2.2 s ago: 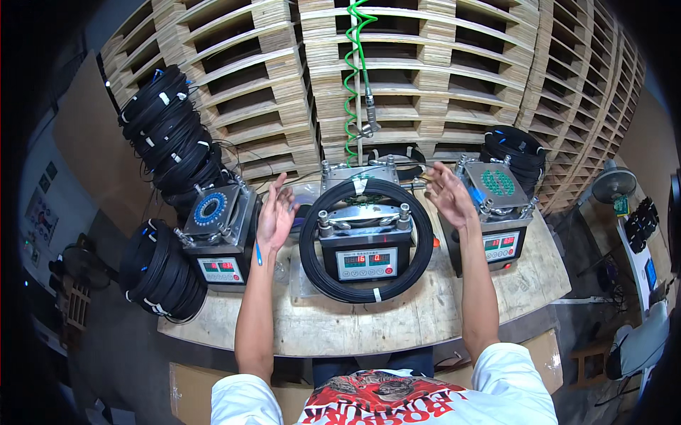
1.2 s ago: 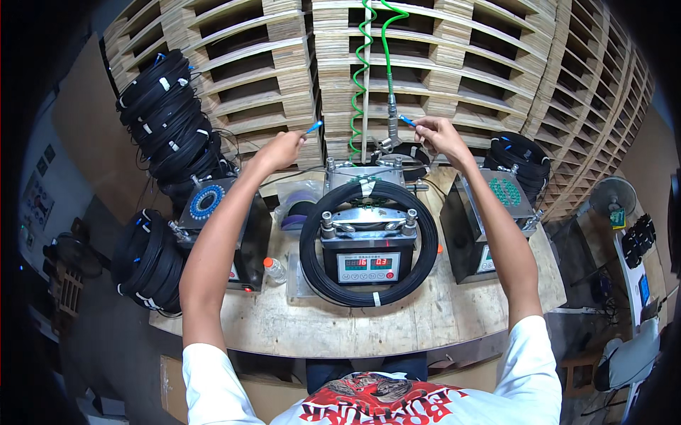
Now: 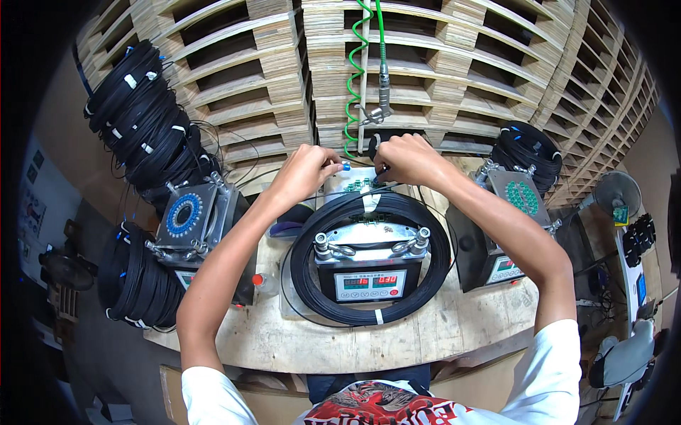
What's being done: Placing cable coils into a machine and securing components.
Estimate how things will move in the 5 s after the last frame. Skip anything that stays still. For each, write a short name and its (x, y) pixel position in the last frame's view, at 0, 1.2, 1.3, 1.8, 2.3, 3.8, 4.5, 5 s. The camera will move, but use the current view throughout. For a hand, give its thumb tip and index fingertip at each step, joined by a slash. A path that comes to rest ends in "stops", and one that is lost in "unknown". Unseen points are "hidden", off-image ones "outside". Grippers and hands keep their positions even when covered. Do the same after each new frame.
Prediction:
blue cable connector: (345, 167) (343, 171) (344, 170) (350, 172) hidden (357, 180) stops
metal air gun with green hose: (382, 110) (386, 133) (383, 130) stops
left hand: (340, 167)/(338, 163) (330, 174)/(335, 169) (332, 175)/(335, 170) (344, 171)/(342, 163) (353, 179)/(352, 172) (359, 167)/(366, 166) stops
right hand: (385, 179)/(381, 168) (384, 169)/(379, 166) (381, 170)/(378, 167) (382, 182)/(380, 171) (384, 180)/(381, 172) (377, 162)/(391, 158) (407, 148)/(402, 148) (408, 151)/(400, 151)

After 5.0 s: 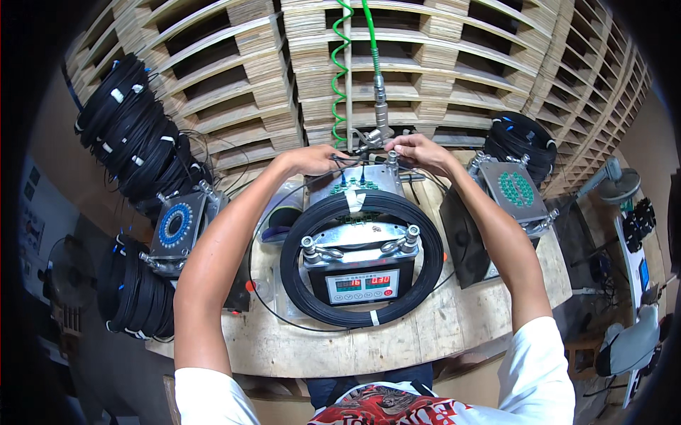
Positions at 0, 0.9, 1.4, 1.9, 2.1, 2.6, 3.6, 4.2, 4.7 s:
metal clamp lever: (331, 253) (331, 253) (331, 253) (331, 253) (331, 253) (331, 253) (297, 257) stops
metal clamp lever: (390, 246) (390, 246) (390, 246) (390, 246) (390, 246) (390, 246) (392, 240) (394, 238) (411, 245)
left hand: (351, 169)/(358, 166) (294, 146)/(300, 151) (295, 150)/(304, 154) (298, 155)/(307, 160) (302, 153)/(304, 163) (286, 153)/(286, 134) (308, 252)/(304, 240) (304, 259)/(294, 248) (303, 254)/(299, 254)
right hand: (396, 148)/(388, 149) (388, 154)/(390, 144) (387, 154)/(390, 152) (388, 154)/(389, 153) (386, 153)/(387, 152) (384, 151)/(385, 148) (411, 247)/(400, 230) (409, 251)/(400, 230) (404, 258)/(409, 247)

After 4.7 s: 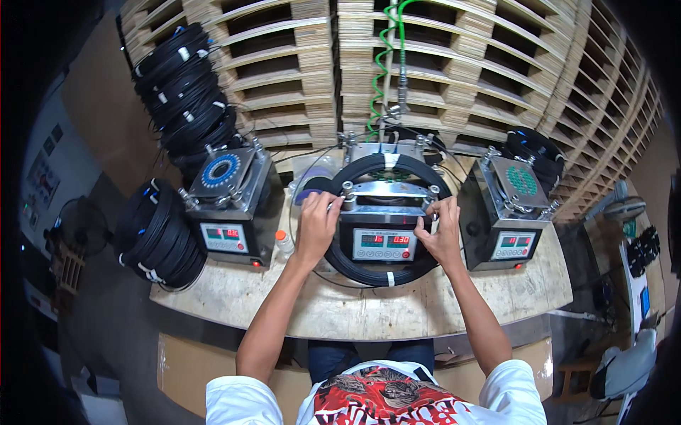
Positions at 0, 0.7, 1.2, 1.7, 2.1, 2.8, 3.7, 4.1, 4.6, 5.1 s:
metal clamp lever: (430, 209) (443, 208) stops
left hand: (338, 202)/(335, 203) (332, 196)/(328, 177) (328, 196)/(323, 181) (334, 194)/(330, 183) (332, 194)/(326, 179) (321, 187)/(331, 191) (331, 201)/(324, 205) (335, 200)/(325, 176) (342, 127)/(342, 144) (337, 132)/(338, 141)
right hand: (423, 221)/(428, 210) (443, 201)/(446, 200) (432, 210)/(441, 202) (400, 253)/(406, 234) (400, 251)/(408, 238) (450, 184)/(436, 181) (443, 205)/(445, 200) (454, 199)/(448, 196) (433, 149)/(427, 149) (422, 134)/(422, 145)

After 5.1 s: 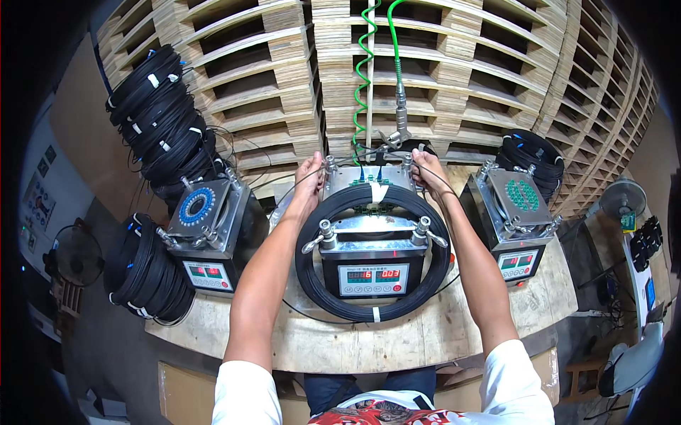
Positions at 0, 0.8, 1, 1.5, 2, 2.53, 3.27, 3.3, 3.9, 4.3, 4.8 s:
left hand: (318, 153)/(321, 161) (341, 155)/(322, 142) (338, 150)/(323, 146) (323, 148)/(317, 147) (319, 146)/(315, 147) (339, 163)/(323, 142) (324, 165)/(318, 143) (324, 164)/(319, 143) (322, 158)/(323, 146) (318, 156)/(314, 145) (320, 156)/(319, 148)
right hand: (412, 147)/(412, 160) (395, 151)/(399, 158) (409, 152)/(409, 154) (415, 164)/(414, 145) (412, 161)/(411, 146) (412, 164)/(412, 145) (417, 169)/(415, 137) (417, 168)/(416, 136) (417, 162)/(417, 136) (418, 164)/(418, 138) (419, 164)/(418, 142)

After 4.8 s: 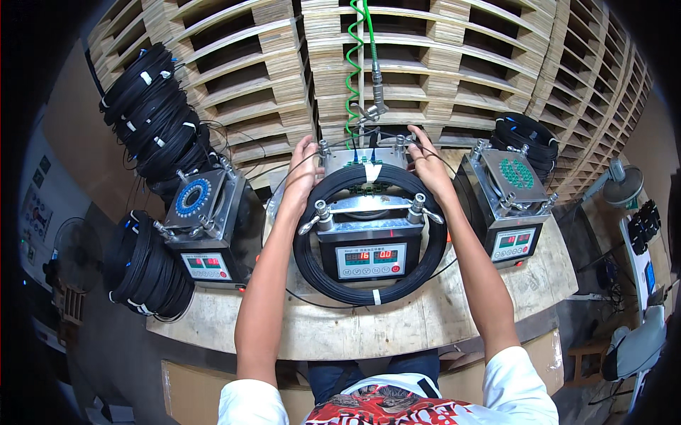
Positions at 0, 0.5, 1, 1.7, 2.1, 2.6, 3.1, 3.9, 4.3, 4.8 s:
left hand: (314, 143)/(313, 136) (320, 143)/(314, 135) (324, 144)/(325, 132) (324, 143)/(322, 133) (320, 139)/(318, 129) (316, 138)/(310, 130) (315, 138)/(312, 132) (313, 140)/(319, 139) stops

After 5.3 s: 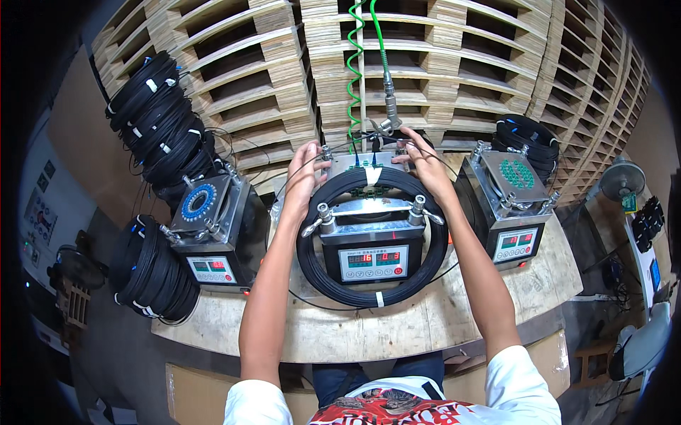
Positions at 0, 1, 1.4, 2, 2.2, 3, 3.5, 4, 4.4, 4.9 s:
left hand: (312, 144)/(320, 143) (323, 148)/(327, 138) (320, 148)/(324, 141) (323, 152)/(329, 141) stops

